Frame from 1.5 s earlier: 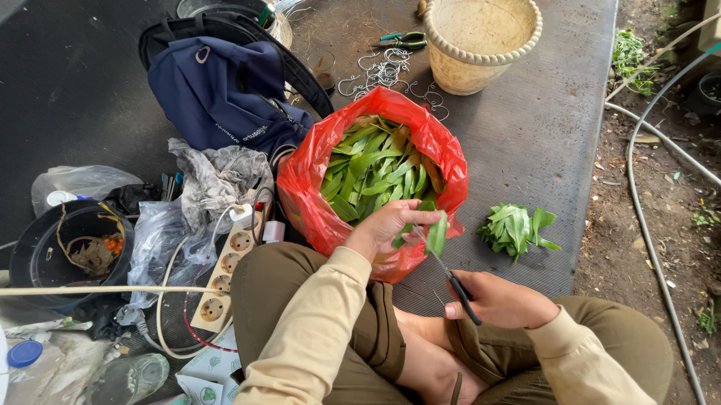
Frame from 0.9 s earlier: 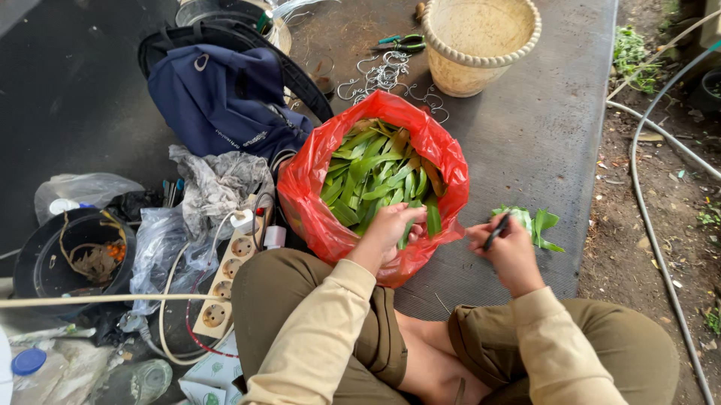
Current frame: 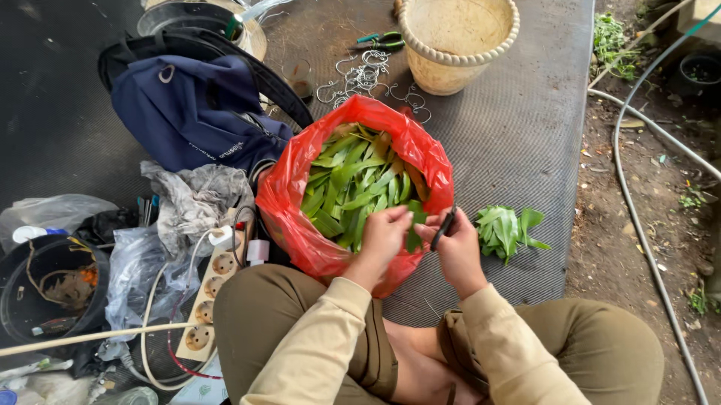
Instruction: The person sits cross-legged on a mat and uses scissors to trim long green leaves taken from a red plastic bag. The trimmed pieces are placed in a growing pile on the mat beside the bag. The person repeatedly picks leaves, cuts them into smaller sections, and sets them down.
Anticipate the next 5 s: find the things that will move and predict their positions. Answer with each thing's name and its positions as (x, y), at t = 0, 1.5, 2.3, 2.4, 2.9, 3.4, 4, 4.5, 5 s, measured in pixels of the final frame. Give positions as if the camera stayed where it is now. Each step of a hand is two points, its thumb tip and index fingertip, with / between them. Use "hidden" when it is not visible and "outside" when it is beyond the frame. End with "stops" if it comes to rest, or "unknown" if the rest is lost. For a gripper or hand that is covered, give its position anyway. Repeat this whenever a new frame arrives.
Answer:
black-handled scissors: (446, 224) (549, 210) (581, 211) (564, 212) (571, 210) (515, 254) (482, 266) stops
left hand: (411, 215)/(407, 206) (395, 216)/(390, 199) (389, 198)/(382, 194) (393, 195)/(386, 190) (394, 197)/(386, 189) (380, 186)/(372, 170) (382, 181)/(367, 173) (376, 166)/(362, 156) (405, 215)/(398, 199)
right hand: (422, 229)/(441, 225) (536, 220)/(558, 220) (555, 215)/(572, 218) (535, 222)/(561, 226) (546, 216)/(565, 215) (506, 250)/(492, 248) (460, 279)/(467, 268) (456, 281)/(466, 270) (457, 275)/(465, 267)

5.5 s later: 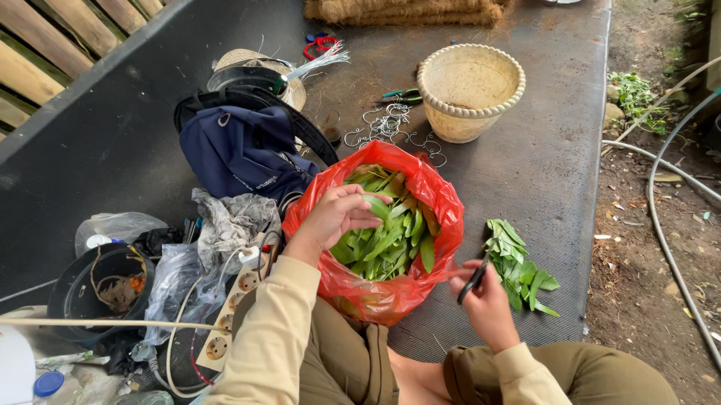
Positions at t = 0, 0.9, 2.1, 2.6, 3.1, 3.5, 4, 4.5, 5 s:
black-handled scissors: (480, 270) (440, 261) (487, 348) (535, 316) (463, 294) (462, 292) (464, 287) (467, 269) (456, 259)
long green leaf sprig: (377, 207) (404, 253) (395, 256) (409, 259) (421, 256) (417, 257) (423, 264) (405, 258) (422, 263)
left hand: (366, 200)/(364, 201) (407, 252)/(410, 249) (395, 247)/(397, 248) (407, 252)/(411, 254) (417, 261)/(423, 259) (413, 253)/(419, 257) (420, 262)/(426, 263) (398, 237)/(404, 241) (416, 265)/(414, 255)
right hand: (450, 278)/(459, 264) (414, 281)/(423, 267) (504, 379)/(504, 338) (522, 332)/(518, 307) (456, 321)/(451, 291) (463, 324)/(453, 290) (475, 317)/(462, 285) (443, 292)/(448, 274) (425, 280)/(440, 263)

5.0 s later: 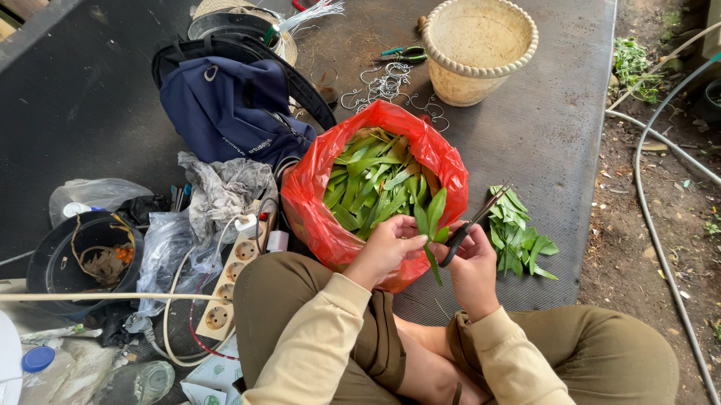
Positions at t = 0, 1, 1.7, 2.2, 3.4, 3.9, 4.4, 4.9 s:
black-handled scissors: (467, 226) (437, 280) (443, 276) (443, 274) (507, 264) (508, 260) (486, 237) (469, 241)
long green leaf sprig: (430, 231) (409, 207) (420, 207) (424, 210) (511, 210) (501, 196) (433, 195) (416, 194)
left hand: (423, 233)/(421, 222) (409, 216)/(408, 207) (415, 224)/(416, 214) (419, 229)/(419, 219) (499, 224)/(504, 215) (493, 210)/(498, 200) (435, 211)/(433, 201) (397, 190)/(420, 191)
right hand: (435, 248)/(451, 230) (431, 310)/(426, 294) (440, 300)/(433, 295) (441, 299)/(435, 297) (493, 264)/(496, 282) (495, 261)/(493, 274) (451, 256)/(461, 241) (424, 263)/(444, 251)

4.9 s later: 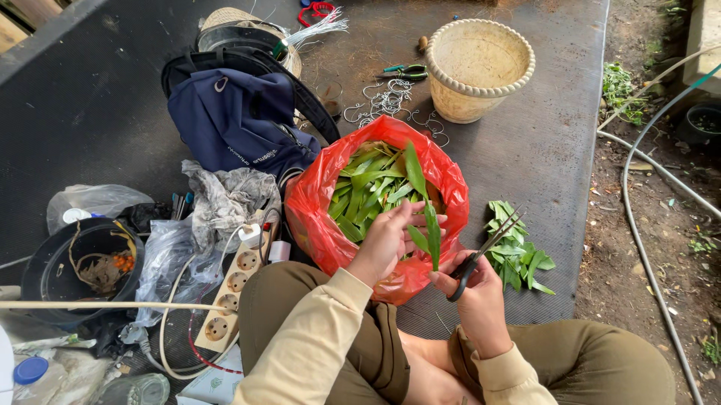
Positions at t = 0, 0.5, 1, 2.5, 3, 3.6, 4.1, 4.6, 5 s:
black-handled scissors: (478, 255) (450, 276) (457, 285) (452, 272) (450, 269) (434, 258) (443, 269) (436, 263) (436, 260)
long green leaf sprig: (427, 208) (411, 215) (417, 230) (430, 242) (432, 240) (416, 227) (405, 241) (401, 254) (402, 257)
left hand: (408, 203)/(430, 205) (409, 207)/(417, 207) (418, 224)/(421, 224) (431, 243)/(432, 245) (432, 243)/(433, 248) (420, 246)/(405, 224) (406, 228)/(403, 218) (411, 230)/(413, 234) (415, 236)/(419, 241)
right hand: (434, 276)/(453, 265) (414, 301)/(430, 289) (447, 312)/(447, 294) (443, 299)/(453, 300) (443, 299)/(454, 298) (425, 283)/(427, 277) (436, 300)/(431, 290) (439, 292)/(432, 290) (437, 289)/(436, 288)

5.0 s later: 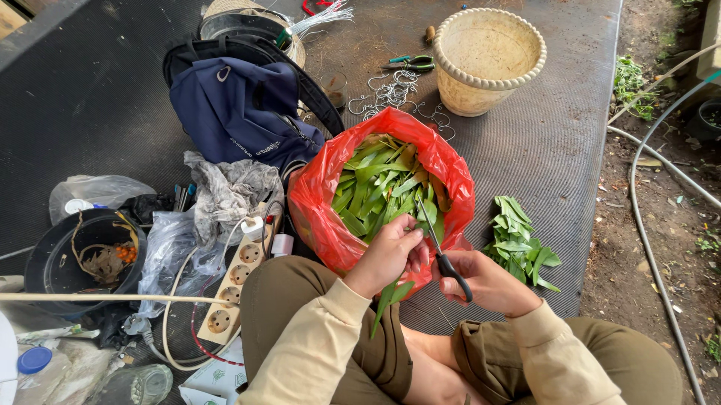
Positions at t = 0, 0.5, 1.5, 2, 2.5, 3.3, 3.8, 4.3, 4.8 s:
black-handled scissors: (440, 255) (468, 263) (493, 248) (478, 285) (457, 279) (451, 275) (452, 275) (461, 280) (458, 277)
long green leaf sprig: (406, 252) (432, 256) (442, 244) (441, 234) (438, 227) (445, 240) (445, 240) (439, 228) (449, 226)
left hand: (419, 231)/(424, 236) (452, 238)/(454, 243) (436, 246)/(438, 237) (429, 249)/(434, 249) (430, 245)/(433, 250) (436, 255)/(440, 260) (436, 255)/(440, 257) (427, 252)/(427, 231) (435, 247)/(448, 260)
right hand: (442, 285)/(440, 284) (460, 287)/(464, 291) (451, 266)/(467, 249) (469, 315)/(458, 304) (447, 310)/(445, 301) (450, 308)/(446, 302) (444, 309)/(454, 307) (455, 313)/(453, 299) (458, 314)/(448, 303)

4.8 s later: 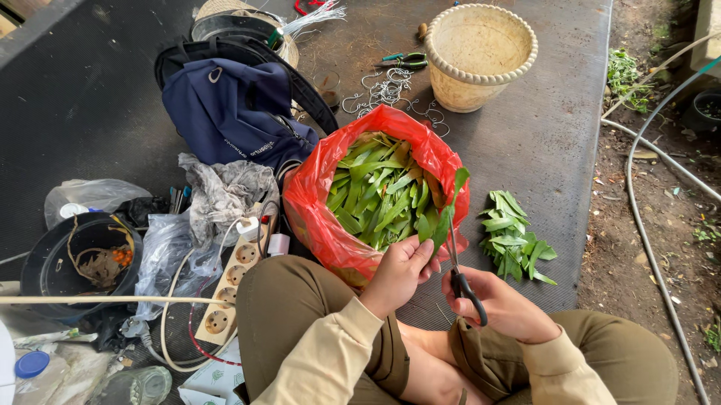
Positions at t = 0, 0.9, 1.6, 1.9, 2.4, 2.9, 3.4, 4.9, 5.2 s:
black-handled scissors: (455, 271) (454, 269) (475, 272) (473, 278) (475, 287) (470, 271) (470, 271) (530, 245) (519, 238)
long green leaf sprig: (445, 222) (445, 230) (463, 240) (459, 222) (457, 224) (469, 240) (472, 241) (488, 248) (480, 249)
left hand: (432, 243)/(445, 255) (432, 249)/(440, 264) (455, 249)/(458, 264) (453, 236)/(454, 254) (441, 241)/(441, 244) (451, 253)/(450, 255) (451, 256)/(451, 255) (463, 258)/(469, 255) (464, 259)/(468, 258)
right hand: (455, 307)/(445, 298) (453, 304)/(452, 297) (464, 299)/(468, 298) (464, 302)/(464, 299) (467, 319)/(469, 315) (470, 301)/(465, 299) (471, 303)/(467, 301) (500, 256)/(512, 249) (483, 251)/(497, 245)

